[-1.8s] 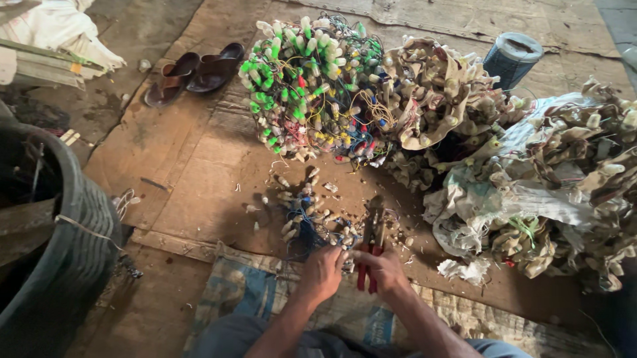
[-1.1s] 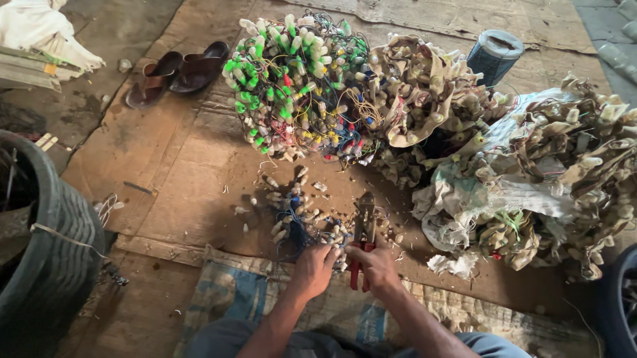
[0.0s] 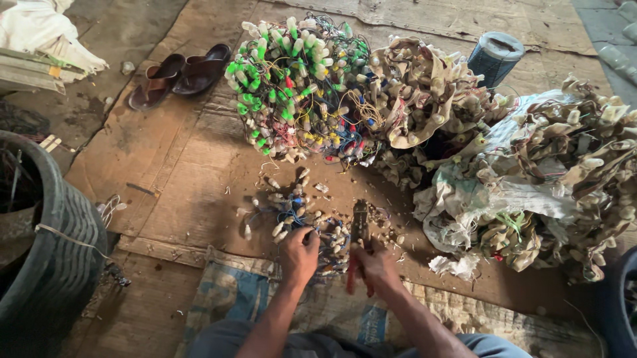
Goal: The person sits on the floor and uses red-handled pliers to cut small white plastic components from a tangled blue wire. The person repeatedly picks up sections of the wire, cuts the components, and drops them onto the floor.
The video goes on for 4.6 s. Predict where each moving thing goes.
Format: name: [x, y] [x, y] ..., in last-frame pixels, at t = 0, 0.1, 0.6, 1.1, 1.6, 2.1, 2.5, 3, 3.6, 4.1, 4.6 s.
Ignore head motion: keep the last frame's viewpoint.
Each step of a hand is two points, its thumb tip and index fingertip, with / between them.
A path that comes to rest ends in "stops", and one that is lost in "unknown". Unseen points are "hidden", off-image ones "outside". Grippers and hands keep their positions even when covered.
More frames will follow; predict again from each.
red-handled pliers: [359, 247] [353, 244] [333, 257] [331, 262] [330, 257] [334, 257] [343, 262] [355, 242] [369, 238] [364, 240] [362, 240]
left hand: [315, 231]/[313, 229] [313, 229]/[311, 227] [307, 225]/[304, 220] [307, 225]/[305, 221] [309, 224]/[308, 220] [309, 225]/[309, 221] [308, 223]/[310, 220] [316, 229]/[316, 227] [297, 275]/[293, 276] [307, 243]/[311, 250] [282, 245]/[272, 247]
right hand: [353, 245]/[358, 253] [353, 249]/[353, 249] [339, 289]/[336, 266] [348, 294]/[331, 270] [339, 268]/[333, 271] [328, 278]/[333, 284] [336, 260]/[338, 280] [353, 256]/[347, 264] [358, 250]/[365, 248] [356, 251]/[361, 252] [355, 251]/[361, 254]

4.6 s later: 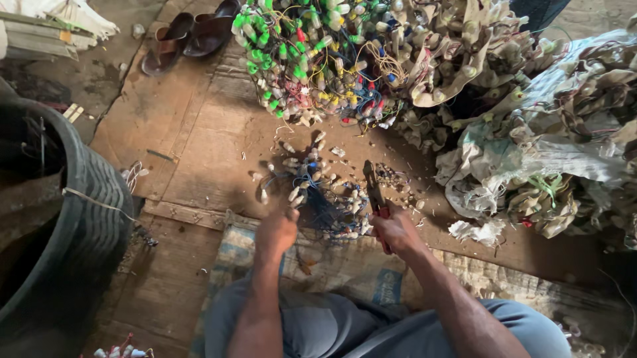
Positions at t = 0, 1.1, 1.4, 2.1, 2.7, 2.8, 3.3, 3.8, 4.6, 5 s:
red-handled pliers: [378, 205] [385, 201] [375, 206] [386, 198] [380, 201] [381, 198] [377, 216] [386, 248] stops
tangled blue wire with small white bulbs: [320, 199] [319, 187] [318, 188] [321, 191] [317, 182] [318, 179] [323, 182] [329, 185] stops
left hand: [297, 209]/[288, 211] [301, 202]/[307, 198] [300, 203]/[307, 196] [347, 227]/[348, 228] [326, 213]/[328, 204] [326, 203]/[328, 192] [334, 201]/[331, 192] [340, 210]/[342, 198] [351, 222]/[353, 204] [350, 224]/[352, 212]
right hand: [371, 215]/[377, 218] [377, 210]/[377, 201] [367, 216]/[366, 210] [377, 208]/[380, 203] [380, 212]/[380, 209] [377, 208]/[378, 207] [361, 220]/[376, 218] [363, 224]/[373, 213] [367, 210]/[358, 214] [368, 207]/[362, 214]

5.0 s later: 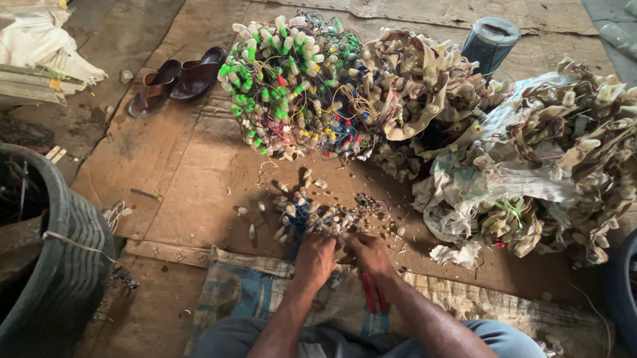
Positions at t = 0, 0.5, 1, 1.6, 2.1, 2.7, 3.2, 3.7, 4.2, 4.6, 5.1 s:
red-handled pliers: [368, 275] [368, 275] [368, 275] [368, 275] [368, 272] [366, 245] [362, 267] [357, 265] [355, 265] [349, 262] [362, 262]
left hand: [332, 254]/[334, 243] [330, 253]/[332, 249] [334, 256]/[334, 246] [330, 249]/[332, 243] [325, 235]/[323, 235] [322, 235]/[323, 229] [317, 236]/[321, 228] [319, 236]/[323, 224] [320, 239]/[325, 221] [321, 246]/[317, 207] [326, 240]/[324, 225]
right hand: [349, 237]/[344, 244] [351, 247]/[344, 247] [346, 246]/[342, 247] [347, 240]/[344, 237] [371, 285]/[376, 280] [367, 262]/[367, 260] [370, 277]/[372, 278] [368, 276]/[368, 277] [359, 275]/[364, 274] [347, 277]/[355, 284] [358, 268]/[362, 289]

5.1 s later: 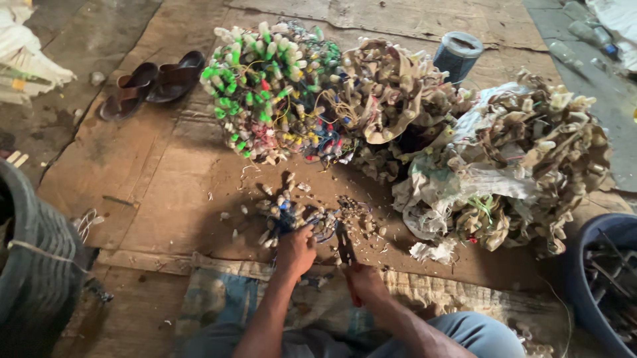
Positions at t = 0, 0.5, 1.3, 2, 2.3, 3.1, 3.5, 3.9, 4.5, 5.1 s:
tangled blue wire with small white bulbs: [296, 220] [324, 228] [302, 228] [291, 226] [283, 235] [288, 229] [284, 226] [272, 230] [271, 215] [266, 216]
left hand: [313, 240]/[312, 225] [311, 184]/[315, 177] [298, 220]/[292, 209] [280, 246]/[282, 236] [266, 242]/[272, 231] [288, 231]/[271, 218] [293, 238]/[273, 238] [267, 239]/[263, 225] [256, 218]/[261, 208] [250, 217]/[252, 193]
right hand: [345, 266]/[349, 287] [340, 267]/[353, 257] [358, 240]/[364, 235] [323, 265]/[324, 243] [321, 263]/[325, 251] [322, 248]/[323, 229] [297, 273]/[292, 260] [316, 244]/[316, 234] [303, 269]/[291, 249] [314, 250]/[305, 238]

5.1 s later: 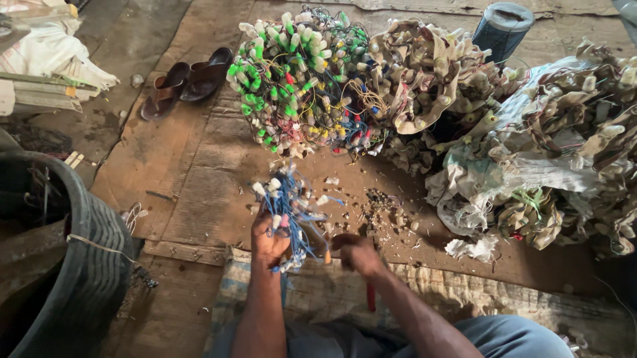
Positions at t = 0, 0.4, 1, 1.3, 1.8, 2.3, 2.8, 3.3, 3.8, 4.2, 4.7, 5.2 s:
tangled blue wire with small white bulbs: [290, 216] [324, 233] [358, 233] [338, 241] [336, 238] [333, 248] [332, 235] [327, 242] [297, 224] [296, 217] [305, 241] [311, 238]
left hand: [273, 217]/[275, 193] [305, 241]/[318, 227] [321, 237]/[325, 236] [317, 227]/[322, 230] [272, 211]/[277, 200] [288, 212]/[294, 206] [331, 245]/[323, 207] [315, 250]/[321, 222] [293, 224]/[291, 207] [288, 198]/[281, 196] [302, 218]/[304, 223] [326, 239]/[322, 225]
right hand: [339, 251]/[330, 238] [351, 225]/[328, 231] [373, 219]/[360, 206] [355, 217]/[339, 216] [346, 223]/[332, 216] [345, 228]/[333, 227] [323, 264]/[323, 227] [345, 254]/[342, 212] [353, 246]/[349, 235] [337, 242]/[334, 238] [333, 237]/[334, 229] [343, 236]/[341, 236]

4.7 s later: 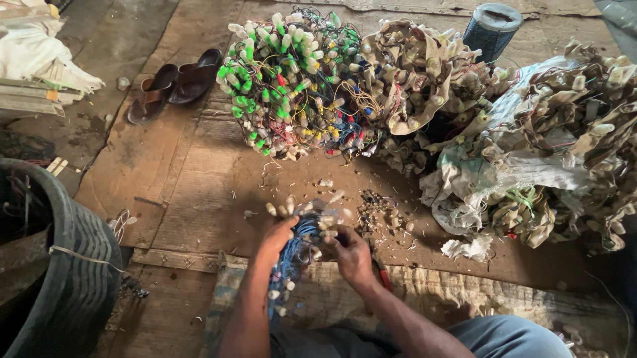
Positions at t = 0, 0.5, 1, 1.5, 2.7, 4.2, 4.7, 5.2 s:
red-handled pliers: [376, 268] [376, 268] [376, 268] [376, 268] [376, 268] [351, 266] stops
left hand: [296, 220]/[297, 225] [320, 241]/[316, 227] [329, 240]/[329, 235] [326, 238]/[324, 236] [333, 240]/[329, 236] [321, 232]/[319, 228] [320, 233]/[319, 234] [319, 239]/[321, 233]
right hand: [327, 239]/[328, 230] [338, 238]/[335, 238] [340, 230]/[335, 238] [338, 231]/[335, 234] [343, 227]/[342, 233] [354, 288]/[352, 280] [359, 289]/[363, 277] [363, 281]/[361, 275]

